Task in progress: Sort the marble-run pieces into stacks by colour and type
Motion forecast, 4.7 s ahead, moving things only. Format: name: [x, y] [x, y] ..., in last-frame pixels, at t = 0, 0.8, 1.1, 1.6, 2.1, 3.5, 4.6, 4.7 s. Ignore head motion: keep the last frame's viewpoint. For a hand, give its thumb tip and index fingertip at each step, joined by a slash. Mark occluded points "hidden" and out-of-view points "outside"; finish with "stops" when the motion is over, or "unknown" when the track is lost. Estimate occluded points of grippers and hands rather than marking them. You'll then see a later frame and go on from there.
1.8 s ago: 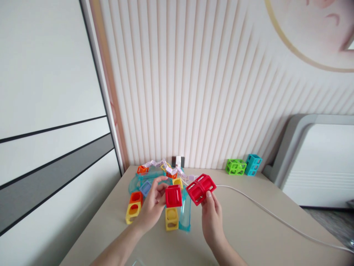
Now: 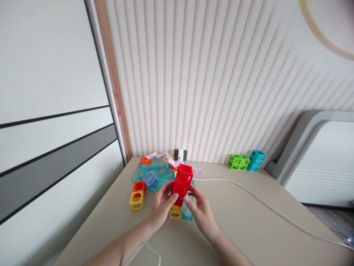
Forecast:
red two-cube stack: [183, 180] [184, 181] [184, 181] [185, 181] [191, 187] [185, 182] [258, 158] [268, 166]
red cube: [179, 199] [180, 201] [181, 202] [181, 202] [185, 209] [183, 197] [251, 168] [262, 176]
left hand: [178, 192]/[177, 182] [177, 193]/[182, 184] [177, 192]/[182, 184] [178, 194]/[183, 185] [181, 202]/[184, 190] [179, 198]/[176, 185] [179, 209]/[190, 205] [179, 210]/[191, 208]
right hand: [185, 196]/[184, 182] [186, 195]/[184, 184] [187, 195]/[183, 185] [186, 195]/[184, 189] [197, 193]/[192, 183] [178, 204]/[184, 185] [248, 167]/[254, 165] [258, 172]/[266, 172]

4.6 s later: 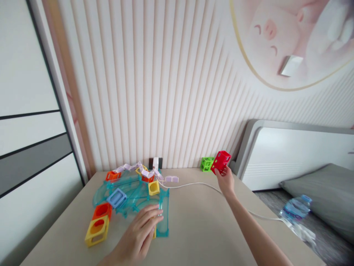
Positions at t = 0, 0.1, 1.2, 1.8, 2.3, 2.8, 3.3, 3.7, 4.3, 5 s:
red two-cube stack: [222, 160] [230, 166] [231, 168] stops
red cube: [217, 169] [226, 174] stops
orange cube: [103, 212] [103, 212] [103, 212] [103, 212] [103, 212] [103, 212] [102, 212] [100, 222] [93, 230] [86, 236]
yellow cube: [97, 231] [97, 231] [97, 231] [97, 231] [97, 231] [97, 231] [98, 229] [98, 236] [100, 251] [112, 247]
left hand: [152, 227]/[164, 219] [152, 228]/[165, 222] [147, 218]/[154, 218] [145, 223]/[152, 228] [89, 196]/[100, 196] [101, 201]/[105, 201] [105, 205]/[103, 218] [108, 207]/[102, 225] [107, 204]/[97, 221] [101, 206]/[88, 225]
right hand: [215, 169]/[220, 166] [223, 172]/[229, 170] [228, 177]/[235, 171] [178, 198]/[175, 190] [183, 195]/[179, 188] [126, 261]/[112, 264] [93, 265]/[85, 245] [94, 260]/[86, 246] [93, 265]/[91, 265] [97, 258]/[96, 234]

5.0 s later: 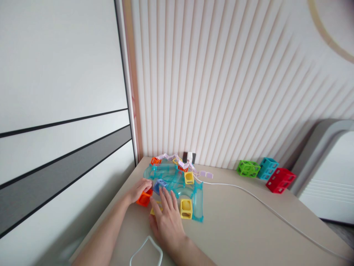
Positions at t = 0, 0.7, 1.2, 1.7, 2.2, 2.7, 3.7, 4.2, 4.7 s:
orange cube: [144, 197] [141, 191] [154, 192] [166, 197] [162, 208] [160, 209] [159, 209] [159, 210] [191, 182]
orange cube: [156, 161] [156, 161] [156, 161] [156, 161] [156, 161] [157, 161] [158, 158] [158, 153] [167, 165]
left hand: [152, 181]/[144, 191] [143, 170]/[138, 186] [150, 188]/[154, 188] unknown
right hand: [151, 215]/[150, 198] [150, 214]/[150, 199] [157, 211]/[153, 195] [164, 198]/[171, 179] [155, 214]/[162, 194] [152, 218]/[160, 196] [149, 221]/[158, 197] [149, 220]/[158, 197] [185, 185]/[192, 174]

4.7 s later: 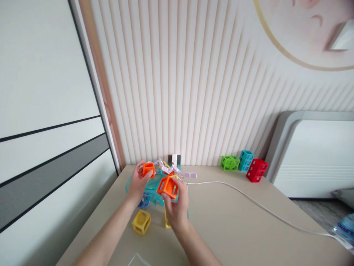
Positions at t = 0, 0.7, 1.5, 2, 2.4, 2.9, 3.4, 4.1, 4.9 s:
orange cube: [168, 188] [181, 187] [178, 185] [177, 187] [174, 189] [169, 188] [151, 177] stops
orange cube: [149, 171] [169, 197] [166, 197] [167, 198] [167, 203] [168, 203] [154, 190] [149, 191] [149, 193]
lilac zigzag stair track: [178, 171] [178, 171] [178, 171] [178, 171] [178, 171] [178, 171] [177, 170] [173, 173] [165, 187]
right hand: [164, 191]/[171, 178] [180, 190]/[183, 179] [182, 195]/[185, 180] [183, 195]/[184, 183] [178, 197]/[180, 184] [174, 200]/[177, 182] [182, 171]/[177, 169] [170, 171]/[171, 166] [165, 174]/[166, 172]

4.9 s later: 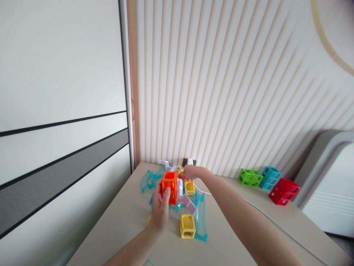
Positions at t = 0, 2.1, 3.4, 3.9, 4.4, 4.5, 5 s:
orange cube: [170, 182] [171, 178] [176, 157] stops
orange cube: [170, 197] [171, 193] [171, 165] stops
orange cube: [183, 176] [184, 177] [213, 192] [219, 194] stops
yellow cube: [180, 170] [174, 168] hidden [178, 162] stops
left hand: [167, 186]/[168, 181] [168, 182]/[170, 176] [175, 155]/[177, 160] [175, 153]/[178, 158] stops
right hand: [180, 179]/[181, 176] [181, 178]/[182, 181] [220, 192]/[213, 188] [224, 192]/[214, 189] [223, 193]/[214, 193] stops

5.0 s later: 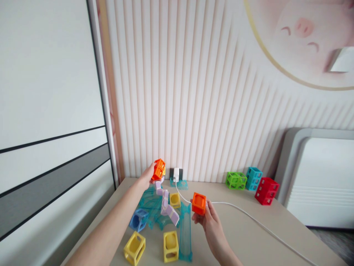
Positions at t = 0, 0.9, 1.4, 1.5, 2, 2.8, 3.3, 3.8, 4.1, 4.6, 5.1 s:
orange cube: [160, 166] [160, 166] [159, 166] [159, 166] [162, 163] [167, 206] [173, 218] [173, 226] [172, 228] [169, 233] [167, 237]
orange cube: [157, 176] [158, 176] [157, 176] [157, 176] [160, 173] [162, 226] [167, 238] [170, 247] [168, 250] [165, 256] [164, 259]
orange cube: [199, 204] [198, 205] [197, 206] [197, 206] [197, 205] [197, 204] [180, 201] [176, 205] [175, 206] [173, 210] [171, 213]
right hand: [206, 202]/[198, 203] [205, 203]/[196, 204] [204, 203]/[195, 205] [204, 203]/[195, 204] [204, 203]/[196, 202] [202, 206]/[197, 196] [184, 206]/[183, 192] [179, 219]/[182, 200] [180, 219]/[180, 203] [178, 223]/[177, 207] [176, 228]/[177, 210]

